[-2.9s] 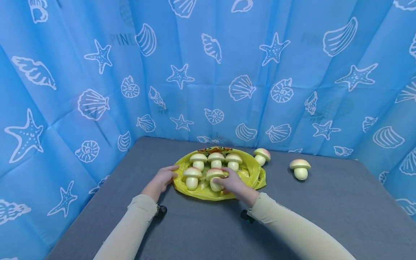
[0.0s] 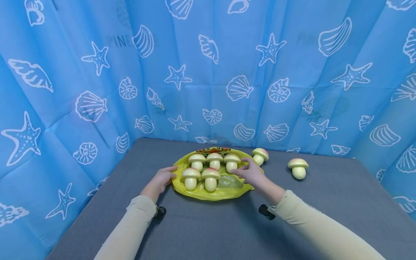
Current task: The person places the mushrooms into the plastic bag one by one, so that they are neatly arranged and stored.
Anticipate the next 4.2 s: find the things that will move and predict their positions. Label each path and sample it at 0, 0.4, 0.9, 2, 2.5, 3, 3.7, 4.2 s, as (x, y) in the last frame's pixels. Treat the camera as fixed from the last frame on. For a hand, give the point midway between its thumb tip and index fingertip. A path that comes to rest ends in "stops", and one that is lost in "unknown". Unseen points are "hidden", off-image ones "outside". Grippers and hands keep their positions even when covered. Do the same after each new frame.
right hand: (241, 165) (252, 159) (262, 155) (264, 150) (266, 150) (266, 150) (267, 152) (271, 151)

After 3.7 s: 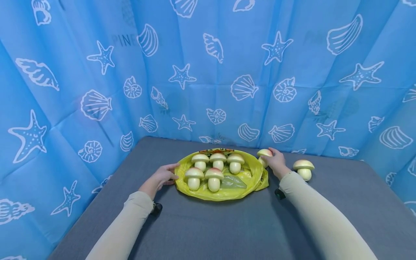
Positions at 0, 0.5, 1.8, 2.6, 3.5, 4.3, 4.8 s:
cream mushroom with reddish cap: (265, 157) (270, 157) (254, 164) (235, 179) stops
right hand: (271, 153) (276, 152) (260, 159) (240, 173) (238, 175) (254, 170) (269, 167)

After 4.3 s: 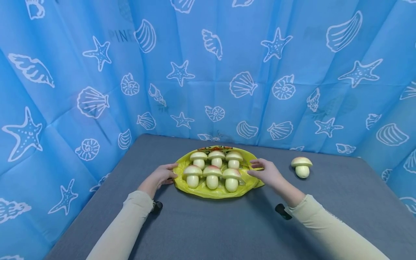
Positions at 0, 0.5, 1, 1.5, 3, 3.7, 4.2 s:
right hand: (253, 167) (268, 165) (281, 163) (291, 160) (307, 161) (309, 165) (306, 165)

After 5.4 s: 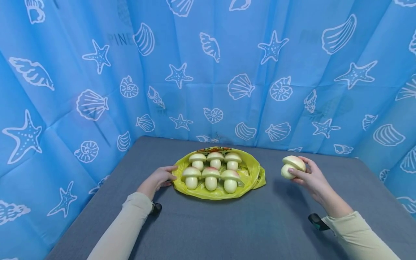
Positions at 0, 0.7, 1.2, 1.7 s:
cream mushroom with reddish cap: (292, 166) (277, 167) (263, 167) (250, 168)
right hand: (299, 163) (283, 162) (267, 162) (254, 164)

